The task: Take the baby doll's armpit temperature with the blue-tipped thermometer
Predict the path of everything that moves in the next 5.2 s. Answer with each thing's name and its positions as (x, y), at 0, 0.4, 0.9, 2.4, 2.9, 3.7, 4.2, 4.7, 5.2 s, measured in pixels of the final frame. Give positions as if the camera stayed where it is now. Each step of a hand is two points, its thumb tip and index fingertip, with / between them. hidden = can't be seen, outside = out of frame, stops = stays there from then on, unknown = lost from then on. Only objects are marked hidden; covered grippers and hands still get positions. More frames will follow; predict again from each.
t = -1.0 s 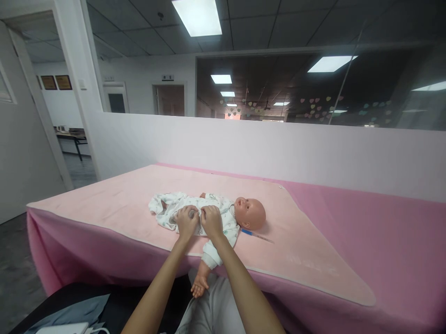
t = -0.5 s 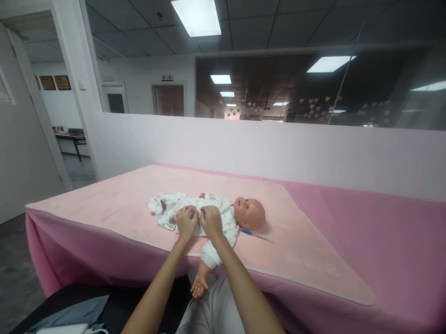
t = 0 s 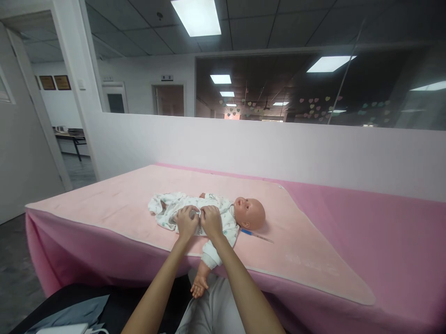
blue-tipped thermometer: (256, 235) (256, 235) (256, 235) (256, 236) (266, 221) (238, 178) (259, 237) stops
left hand: (195, 213)/(199, 211) (195, 213)/(197, 213) (193, 213)/(197, 212) (210, 221)/(209, 200) unknown
right hand: (203, 211)/(200, 212) (203, 211)/(200, 212) (203, 211)/(200, 212) (270, 241)/(266, 241) (284, 211)/(283, 216) (251, 164)/(254, 173) (270, 233)/(270, 236) (231, 215)/(226, 211) (226, 210)/(222, 206)

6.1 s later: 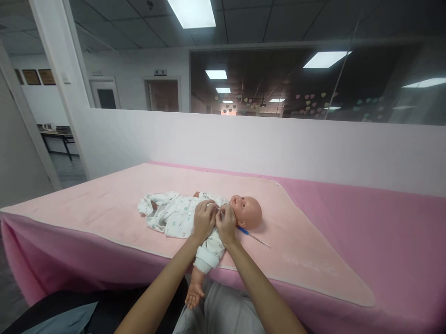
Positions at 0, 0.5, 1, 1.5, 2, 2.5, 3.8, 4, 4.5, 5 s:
white patterned baby onesie: (189, 218) (189, 217) (189, 213) (190, 207) (190, 213) (192, 214) (192, 214) (192, 214) (192, 214) (197, 217)
left hand: (214, 209)/(218, 207) (216, 209)/(219, 209) (213, 209)/(217, 208) (212, 213)/(218, 206) (209, 213)/(212, 210) (203, 212)/(207, 212) (205, 211)/(209, 208) (206, 210)/(210, 208) (205, 210)/(208, 209) (189, 214)/(194, 213)

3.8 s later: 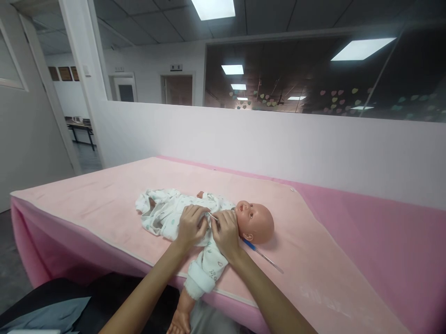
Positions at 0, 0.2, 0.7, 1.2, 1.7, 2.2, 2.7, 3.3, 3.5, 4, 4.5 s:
white patterned baby onesie: (187, 221) (187, 221) (187, 221) (193, 224) (192, 225) (192, 225) (191, 225) (191, 226) (191, 225) (195, 227) (195, 227)
left hand: (205, 217)/(210, 213) (206, 216)/(211, 214) (206, 215)/(208, 214) (187, 218)/(192, 217) (186, 215)/(189, 213) (189, 219)/(191, 215) (189, 219)/(189, 216) (189, 215)/(190, 214) (188, 215)/(188, 213) (201, 198)/(205, 196) (215, 202)/(218, 204)
right hand: (213, 217)/(212, 219) (214, 217)/(212, 220) (213, 218)/(212, 221) (214, 218)/(212, 221) (214, 218)/(212, 222) (214, 219)/(212, 222) (214, 219)/(212, 222) (213, 219)/(211, 222) (213, 219)/(211, 222) (240, 230)/(235, 225) (285, 273)/(281, 279)

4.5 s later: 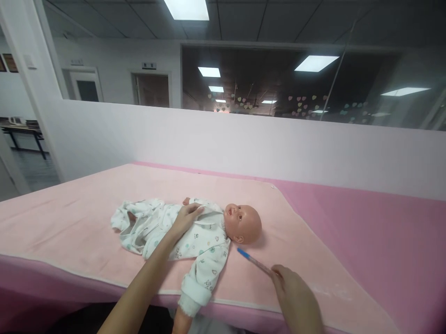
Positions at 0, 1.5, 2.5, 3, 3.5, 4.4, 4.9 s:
left hand: (203, 208)/(206, 210) (210, 201)/(205, 209) stops
right hand: (275, 268)/(272, 274) (248, 202)/(243, 203) (261, 202)/(256, 199) (253, 205)/(245, 211) (257, 203)/(251, 202) stops

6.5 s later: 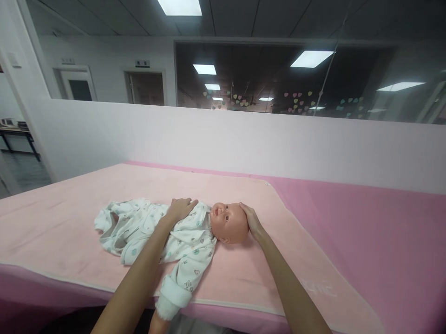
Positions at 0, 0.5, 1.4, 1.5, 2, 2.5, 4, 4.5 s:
right hand: (240, 201)/(232, 205) (239, 201)/(232, 204) (240, 201)/(235, 207) (240, 201)/(235, 208) (248, 199)/(244, 196) (240, 201)/(232, 206) (241, 202)/(237, 206) (247, 204)/(243, 205)

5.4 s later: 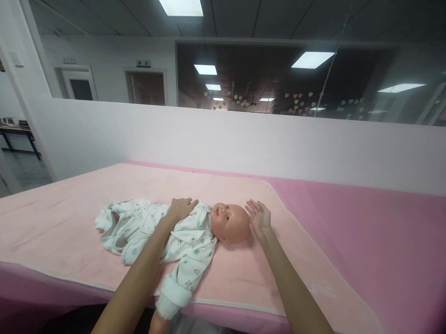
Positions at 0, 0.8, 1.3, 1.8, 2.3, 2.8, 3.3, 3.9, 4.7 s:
left hand: (197, 202)/(194, 208) (197, 201)/(193, 208) (197, 201)/(194, 208) (197, 201)/(193, 208) (197, 201)/(193, 209) (197, 201)/(193, 209) (197, 201)/(193, 208) (197, 198)/(197, 199) (189, 198)/(192, 193)
right hand: (258, 201)/(249, 198) (246, 206)/(239, 208) unknown

